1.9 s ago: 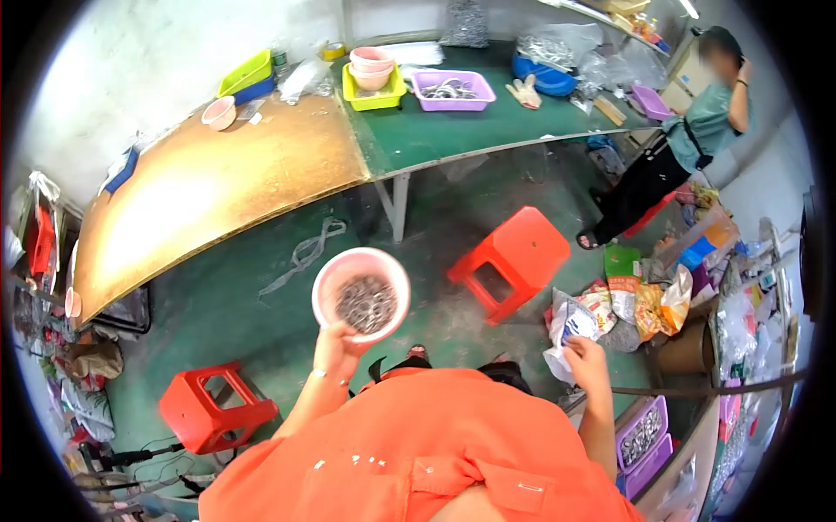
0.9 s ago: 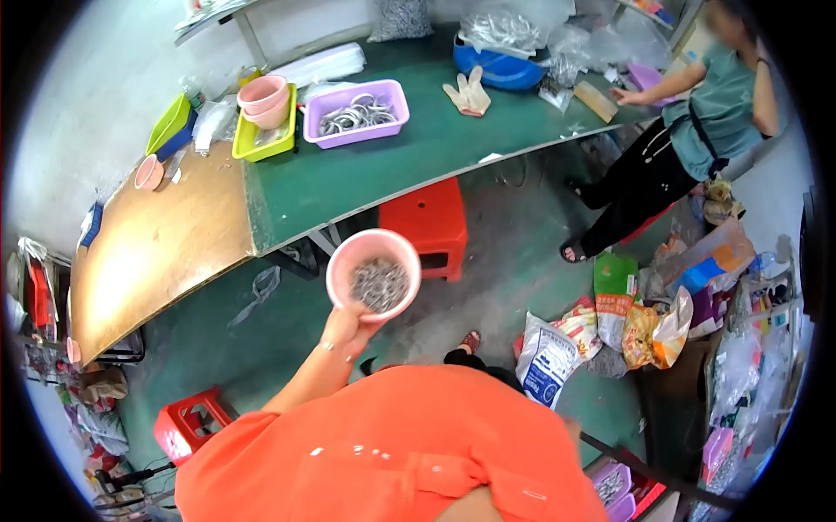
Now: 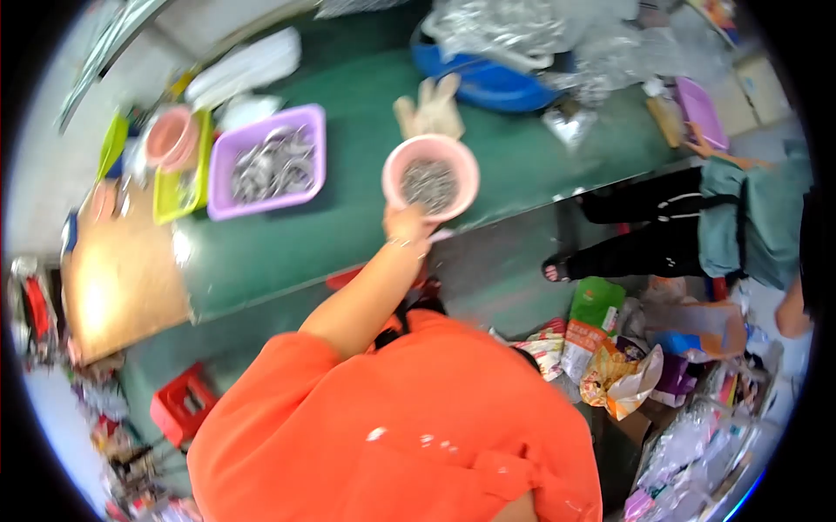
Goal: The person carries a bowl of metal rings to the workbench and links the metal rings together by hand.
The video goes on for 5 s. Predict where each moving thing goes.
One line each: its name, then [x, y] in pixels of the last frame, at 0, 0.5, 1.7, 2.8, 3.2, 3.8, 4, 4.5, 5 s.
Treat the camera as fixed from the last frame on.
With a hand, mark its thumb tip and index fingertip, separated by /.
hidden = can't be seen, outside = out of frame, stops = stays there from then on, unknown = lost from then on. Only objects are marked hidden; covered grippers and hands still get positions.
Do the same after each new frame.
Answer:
metal ring stretcher with lever: hidden hidden hidden [624, 14] [624, 14] [611, 24] [610, 27] [636, 58] [660, 92]
left hand: [426, 205]/[415, 182] [381, 161]/[349, 144] [528, 81]/[524, 70] [522, 82]/[521, 67] [522, 81]/[521, 67] [522, 78]/[520, 64] [520, 80]/[518, 66] [519, 82]/[513, 69] [580, 84]/[584, 79]
right hand: [540, 413]/[540, 413] [593, 304]/[593, 301] [557, 60]/[568, 57] [593, 43]/[593, 47] [639, 44]/[637, 49] outside outside [650, 24]/[655, 36] [681, 71]/[685, 89]

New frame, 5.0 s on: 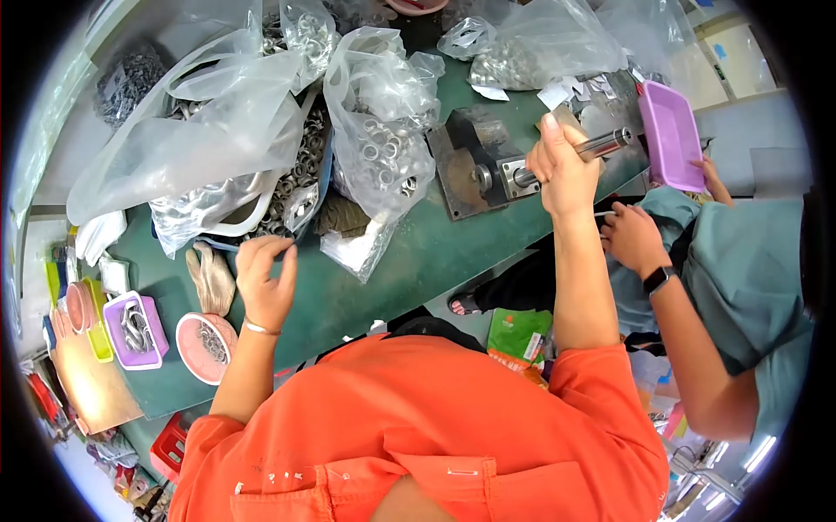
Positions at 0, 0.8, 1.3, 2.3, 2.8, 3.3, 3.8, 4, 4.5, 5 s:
pink bowl of metal rings: [208, 347] [208, 347] [215, 345] [276, 310] stops
metal ring stretcher with lever: [494, 172] [478, 188] [490, 176] stops
small silver ring: hidden hidden hidden [280, 336] [371, 366] [444, 383] [509, 305] [500, 303] [470, 329] [387, 334]
left hand: [290, 250]/[288, 245] [158, 357]/[155, 350] [205, 369]/[203, 362] [267, 341]/[268, 318] [353, 367]/[361, 354] [433, 379]/[441, 361] [495, 314]/[498, 301] [488, 308]/[493, 297] [460, 334]/[464, 327] [383, 328]/[379, 316]
right hand: [548, 115]/[555, 156] [545, 124]/[549, 161] [251, 353]/[241, 349] [293, 344]/[290, 337] [381, 376]/[381, 357] [450, 380]/[447, 382] [529, 342]/[541, 319] [520, 332]/[531, 308] [541, 317]/[546, 308] outside

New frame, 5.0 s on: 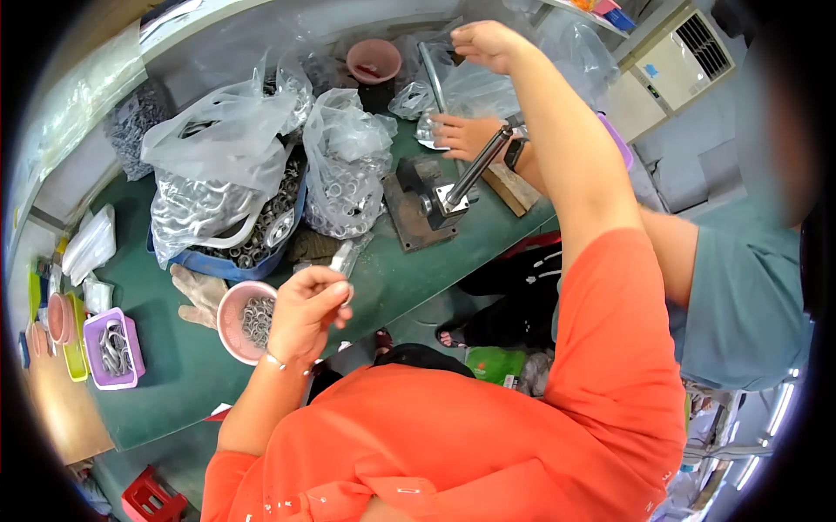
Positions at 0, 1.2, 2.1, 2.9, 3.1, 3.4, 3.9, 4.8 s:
metal ring stretcher with lever: [428, 202] [428, 204] [445, 212] [455, 215] [455, 215] [455, 215] [455, 215] [444, 202]
small silver ring: [346, 295] [373, 259] [497, 148] [504, 139] [505, 136] [498, 143] [486, 158] [487, 156]
left hand: [343, 287]/[339, 281] [359, 259]/[361, 251] [491, 147]/[486, 143] [494, 135]/[493, 138] [497, 130]/[496, 137] [489, 134]/[490, 142] [471, 148]/[478, 141] [402, 230]/[400, 218]
right hand: [449, 33]/[449, 34] [609, 199]/[574, 220] [607, 333]/[615, 325] [507, 149]/[521, 134] [512, 145]/[523, 130] [500, 148]/[506, 138] [489, 158]/[493, 147] [561, 281]/[560, 259]

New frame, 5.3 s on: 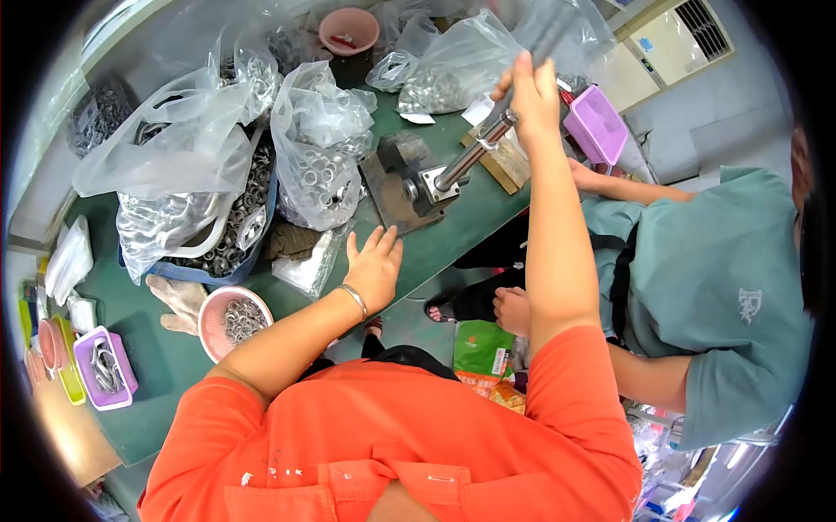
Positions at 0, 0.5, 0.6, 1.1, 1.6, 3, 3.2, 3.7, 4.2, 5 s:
left hand: [386, 271]/[396, 243] [372, 283]/[381, 257] [372, 286]/[380, 260] [397, 294]/[406, 267] [404, 296]/[408, 272] [399, 283]/[408, 247] [393, 279]/[401, 245] [391, 273]/[396, 241] [391, 262]/[394, 235] [392, 262]/[395, 238]
right hand: [521, 53]/[516, 68] [406, 44]/[411, 56] [407, 45]/[412, 55] [407, 24]/[405, 29] [404, 29]/[409, 42] [555, 312]/[537, 313] [551, 337]/[535, 334] [484, 14]/[476, 25] [426, 46]/[435, 53] [562, 302]/[544, 281]

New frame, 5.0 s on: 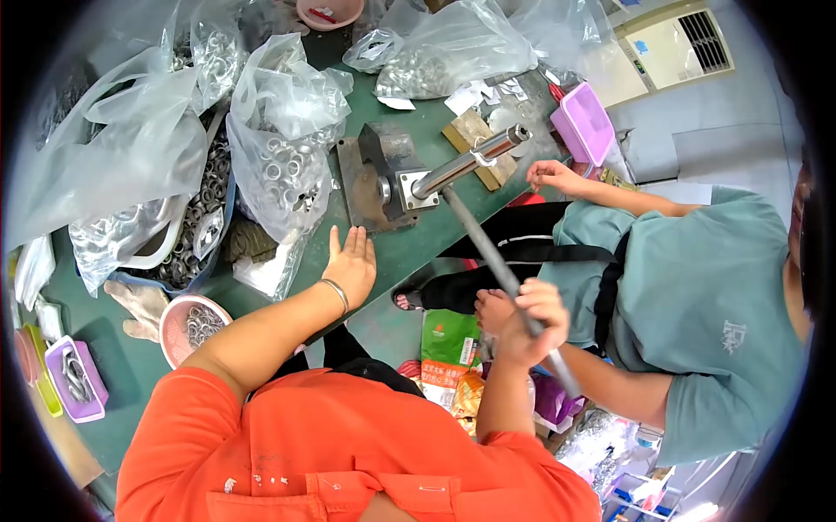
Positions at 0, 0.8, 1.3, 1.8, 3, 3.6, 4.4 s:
left hand: [363, 266]/[367, 239] [371, 264]/[368, 237] [373, 266]/[372, 238] [370, 265]/[372, 238] [316, 358]/[322, 337] [336, 346]/[345, 326] [312, 371]/[317, 349]
right hand: [554, 334]/[534, 307] [463, 17]/[455, 25] [416, 27]/[425, 38] [502, 52]/[493, 40] [471, 86]/[460, 88] [512, 253]/[509, 248] [477, 159]/[519, 155]

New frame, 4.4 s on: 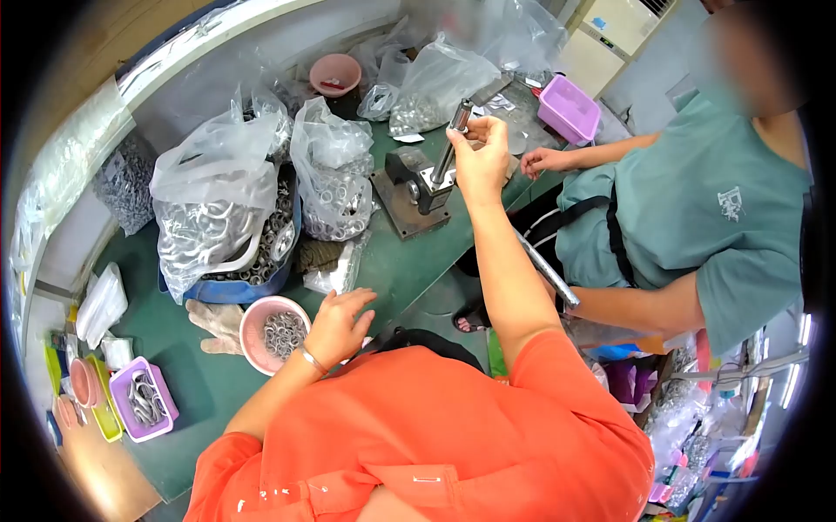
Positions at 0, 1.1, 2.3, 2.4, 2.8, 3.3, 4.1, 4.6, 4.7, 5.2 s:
pink bowl of metal rings: [276, 335] [276, 335] [276, 335] [276, 335] [276, 335] [320, 323] [384, 262] stops
small silver ring: [458, 130] [465, 116] [511, 216] [499, 219] [473, 243] hidden hidden hidden hidden hidden
small silver ring: hidden hidden hidden hidden hidden hidden hidden [385, 257] [393, 254] [459, 147]
left hand: [371, 315]/[374, 297] [378, 308]/[381, 291] [386, 320]/[390, 301] [381, 321]/[383, 302] [249, 349]/[227, 339] [303, 351]/[303, 337] [344, 294]/[349, 293] [378, 257]/[382, 250] [384, 254]/[388, 246] [446, 140]/[449, 135]
right hand: [450, 135]/[475, 124] [456, 123]/[473, 104] [522, 217]/[516, 213] [513, 220]/[505, 218] [486, 238]/[480, 237] [415, 286]/[414, 289] [390, 269]/[389, 266] [395, 260]/[393, 264] [405, 258]/[399, 259] [463, 162]/[467, 132]

